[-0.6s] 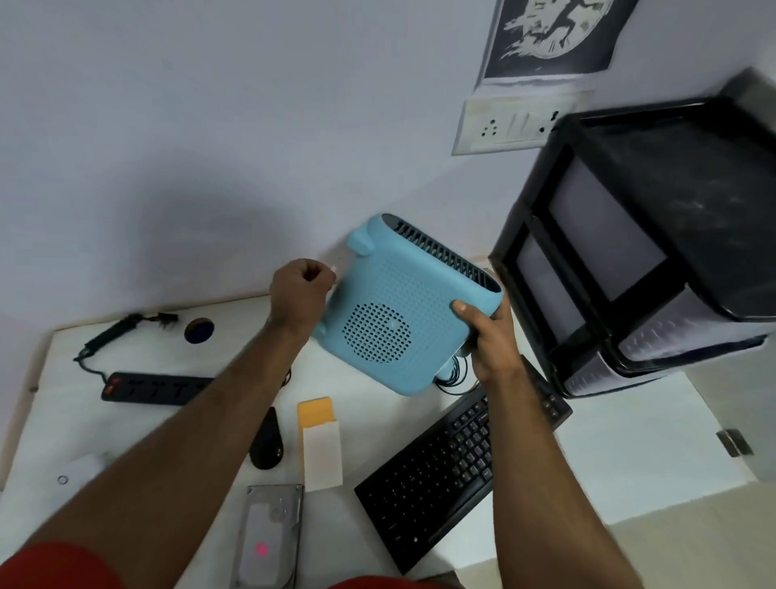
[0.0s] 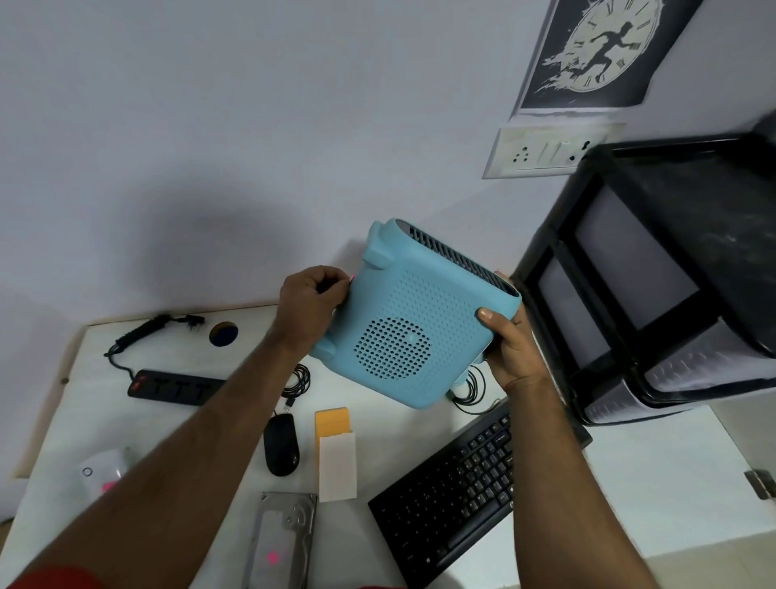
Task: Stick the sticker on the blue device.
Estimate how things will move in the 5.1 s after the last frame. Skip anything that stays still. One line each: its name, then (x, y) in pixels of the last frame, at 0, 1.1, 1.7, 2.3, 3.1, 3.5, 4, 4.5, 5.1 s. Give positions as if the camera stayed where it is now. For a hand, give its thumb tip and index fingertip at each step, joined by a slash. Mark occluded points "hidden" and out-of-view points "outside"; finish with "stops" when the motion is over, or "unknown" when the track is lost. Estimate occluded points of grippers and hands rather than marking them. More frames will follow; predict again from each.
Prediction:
light blue fan heater: (416, 315) (408, 334) (415, 329) (413, 329) (434, 311) (409, 319) (408, 328) (405, 347) (400, 345)
left hand: (343, 286)/(353, 289) (325, 320)/(355, 300) (332, 320)/(359, 293) (347, 309)/(350, 290) (387, 326)/(367, 271) (371, 349)/(340, 301) (365, 358)/(343, 325) (361, 375)/(340, 338) (325, 434)/(318, 423)
right hand: (473, 315)/(483, 281) (469, 326)/(475, 299) (472, 321)/(475, 294) (459, 314)/(469, 288) (383, 318)/(372, 256) (354, 340)/(339, 290) (347, 350)/(337, 298) (343, 367)/(334, 316) (347, 429)/(353, 408)

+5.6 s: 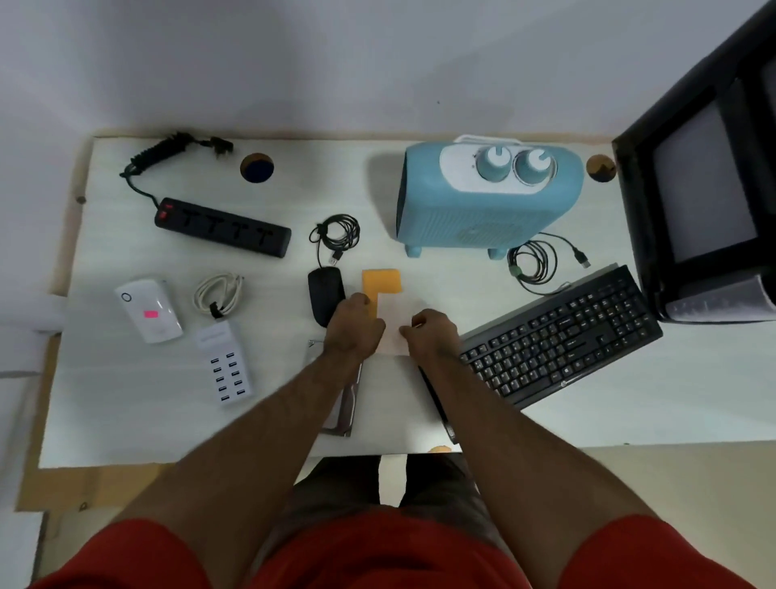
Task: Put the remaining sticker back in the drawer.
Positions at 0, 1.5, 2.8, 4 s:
white sticker sheet: (392, 324) outside outside hidden
left hand: (378, 322)/(365, 304) outside outside outside
right hand: (398, 329)/(407, 327) outside outside outside

